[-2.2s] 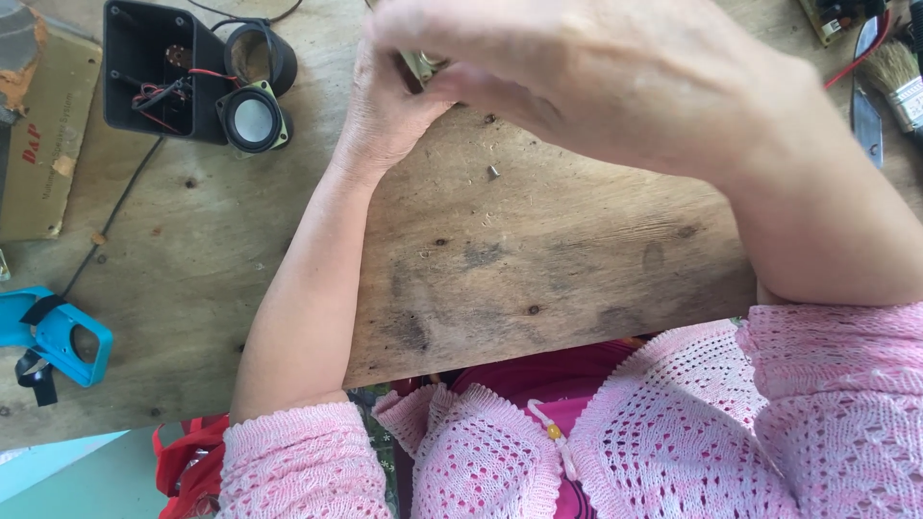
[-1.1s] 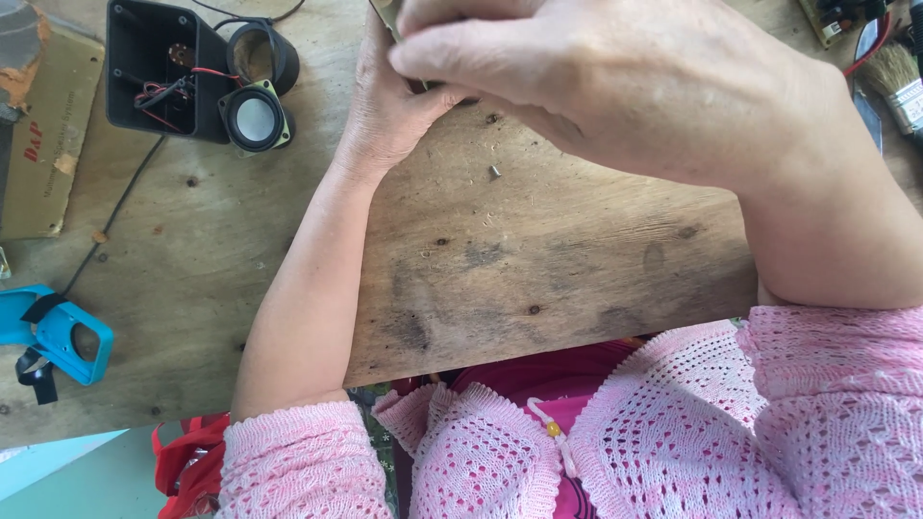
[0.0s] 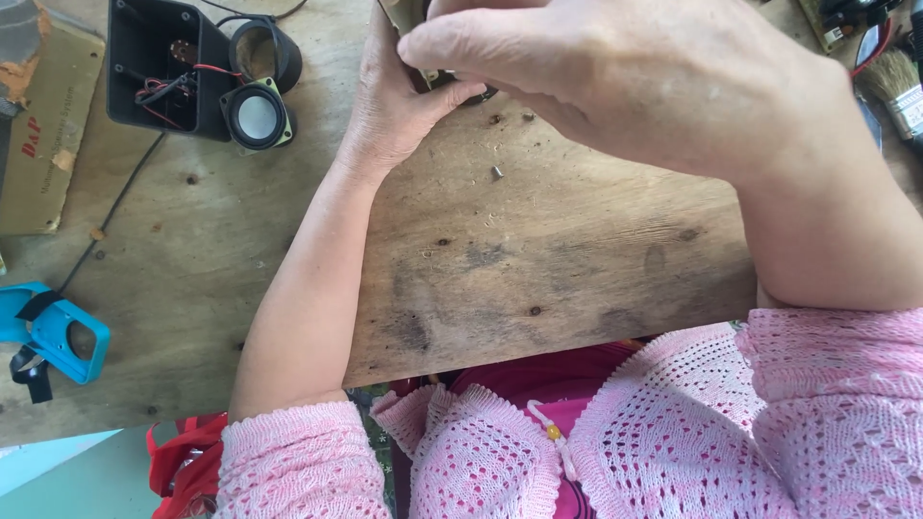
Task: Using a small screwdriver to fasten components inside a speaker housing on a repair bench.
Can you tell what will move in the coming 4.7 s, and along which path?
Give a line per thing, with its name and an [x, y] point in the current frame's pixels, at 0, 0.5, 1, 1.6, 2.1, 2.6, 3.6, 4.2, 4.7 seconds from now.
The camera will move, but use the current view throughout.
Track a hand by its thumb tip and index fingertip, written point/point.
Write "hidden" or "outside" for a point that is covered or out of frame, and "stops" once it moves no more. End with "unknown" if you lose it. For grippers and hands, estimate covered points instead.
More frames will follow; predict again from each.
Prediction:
clear-handled screwdriver with brass cap: [430, 74] [432, 75] [433, 76] [411, 79] [418, 79] [425, 79] [433, 80] [431, 78] [414, 114]
black arched speaker housing with yellow rim: [412, 20] [406, 19] [408, 17] [415, 18] [421, 12] [413, 5] [421, 66] [417, 66] [438, 8]
left hand: [485, 75]/outside [473, 77]/outside [478, 73]/outside [464, 79]/outside [452, 76]/outside [475, 73]/[442, 15] [481, 81]/[429, 8] [487, 88]/outside [467, 78]/outside
right hand: [472, 75]/[412, 46] [478, 57]/[452, 68] [449, 74]/[429, 56] [431, 71]/[467, 63] [504, 88]/[385, 68] [437, 108]/[404, 60] [437, 115]/[368, 36] [410, 113]/[388, 33] [461, 134]/[364, 91]

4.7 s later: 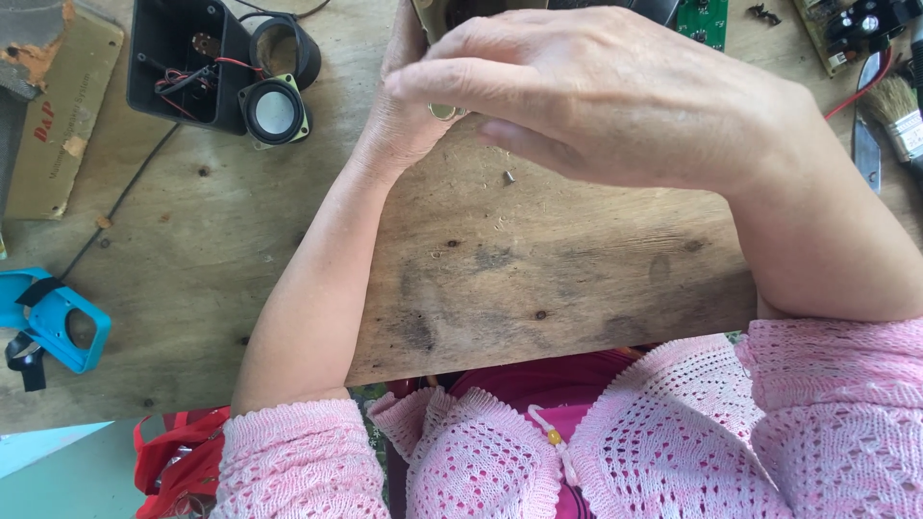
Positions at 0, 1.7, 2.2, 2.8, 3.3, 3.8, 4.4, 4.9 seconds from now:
clear-handled screwdriver with brass cap: [446, 108] [485, 60] [476, 64] [456, 94] [471, 86] [485, 78] [462, 94] [471, 72]
black arched speaker housing with yellow rim: [461, 12] [453, 58] [453, 65] [439, 19] [453, 20] [461, 59] [455, 25] [457, 49]
left hand: [485, 81]/outside [504, 88]/outside [506, 79]/outside [499, 83]/outside [492, 83]/[455, 5] [498, 77]/outside [485, 86]/[457, 10] [495, 78]/[455, 37]
right hand: [489, 130]/[401, 83] [476, 93]/[430, 8] [479, 84]/[438, 31] [477, 64]/[452, 60] [502, 69]/[475, 65] [487, 91]/[467, 38] [457, 89]/[454, 69] [471, 72]/[487, 49]

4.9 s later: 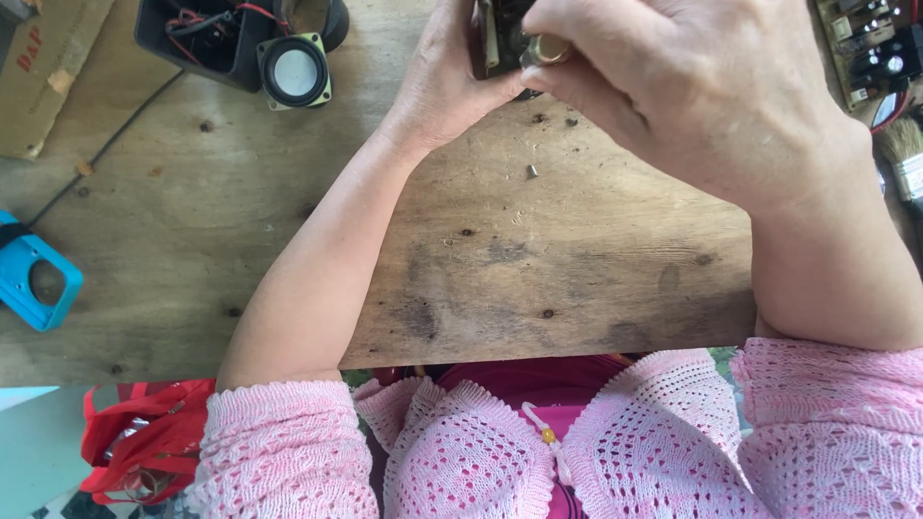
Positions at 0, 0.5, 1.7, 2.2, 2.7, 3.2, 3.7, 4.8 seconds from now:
clear-handled screwdriver with brass cap: [537, 52] [524, 69] [537, 67] [546, 47] [561, 34] [530, 71] [543, 44] [561, 36]
left hand: [539, 65]/[505, 17] [542, 70]/[509, 14] [536, 70]/[510, 30] [543, 66]/[512, 24] [540, 72]/[510, 26] [540, 69]/[511, 19] [539, 74]/[510, 21] [537, 87]/[505, 14]
right hand: [536, 51]/[557, 29] [536, 58]/[537, 46] [538, 89]/[561, 30] [524, 68]/[599, 34] [512, 48]/[606, 28] [550, 57]/[524, 48] [535, 33]/[629, 40] [565, 11]/[635, 12]

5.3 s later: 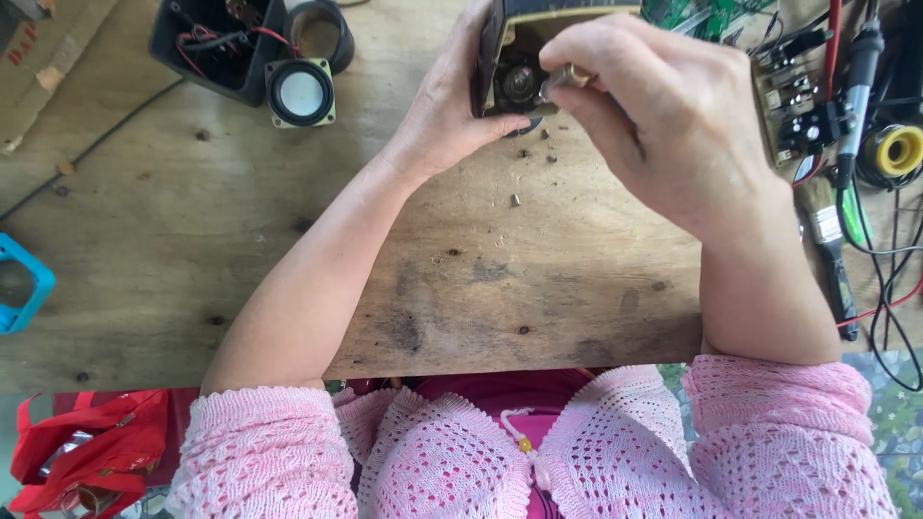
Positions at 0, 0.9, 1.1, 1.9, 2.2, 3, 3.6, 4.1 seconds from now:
clear-handled screwdriver with brass cap: [554, 85] [571, 155] [578, 161] [501, 86] [485, 84] [481, 129] [491, 138] [502, 115]
black arched speaker housing with yellow rim: [537, 32] outside outside [563, 11] [561, 10] [548, 29] [535, 39] [535, 20]
left hand: [532, 122]/[504, 2] [592, 225]/[579, 142] [607, 191]/[614, 154] [479, 123]/[466, 87] [466, 118]/[451, 83] [494, 180]/[476, 156] [508, 168]/[504, 140] [515, 152]/[502, 115]
right hand: [554, 74]/[559, 56] [572, 172]/[568, 136] [572, 174]/[567, 139] [647, 66]/outside [635, 93]/[594, 7] [591, 101]/[562, 48] [554, 113]/[560, 52] [564, 99]/[579, 21]

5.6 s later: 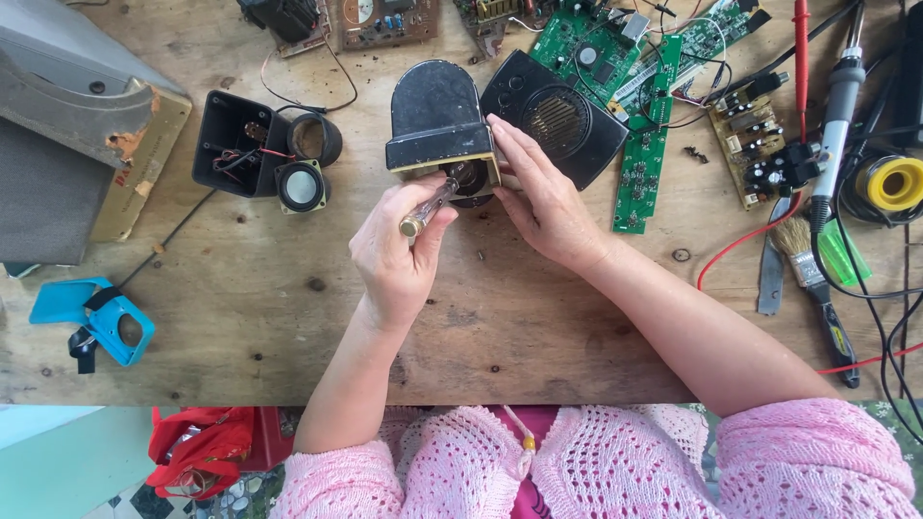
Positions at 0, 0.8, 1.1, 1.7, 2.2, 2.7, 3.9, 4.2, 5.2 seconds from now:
left hand: [453, 210]/[434, 191] [450, 200]/[431, 181] [446, 199]/[430, 177] [435, 193]/[425, 171] [429, 212]/[439, 186] [437, 203]/[454, 176] [449, 203]/[430, 181] [457, 200]/[435, 179] [451, 193]/[421, 175]

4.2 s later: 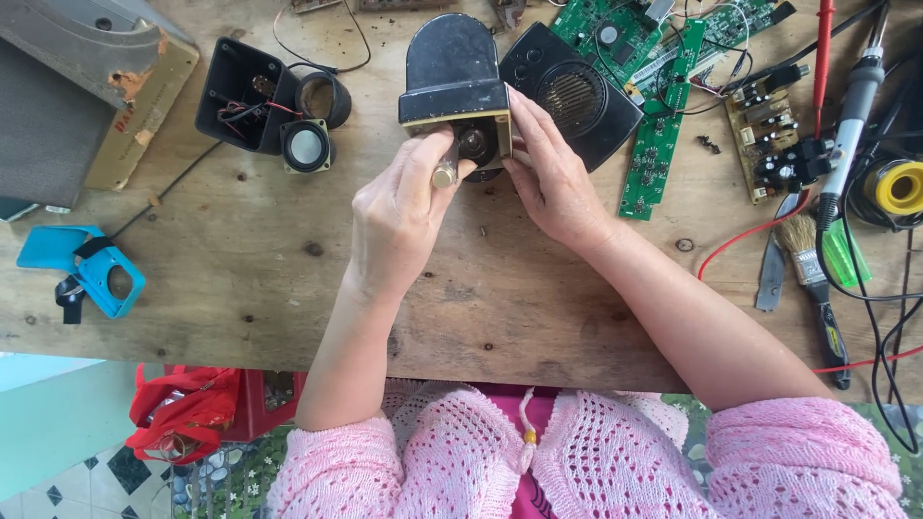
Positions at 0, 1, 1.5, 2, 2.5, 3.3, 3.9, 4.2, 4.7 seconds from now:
clear-handled screwdriver with brass cap: [450, 159] [446, 146] [443, 150] [444, 153] [447, 151] [434, 149] [437, 140] stops
left hand: [467, 163]/[447, 138] [461, 157]/[433, 132] [460, 158]/[433, 135] [463, 159]/[433, 141] [468, 153]/[432, 144] [458, 143]/[421, 126] [443, 137]/[421, 111] [453, 127]/[423, 124] [449, 126]/[429, 105]

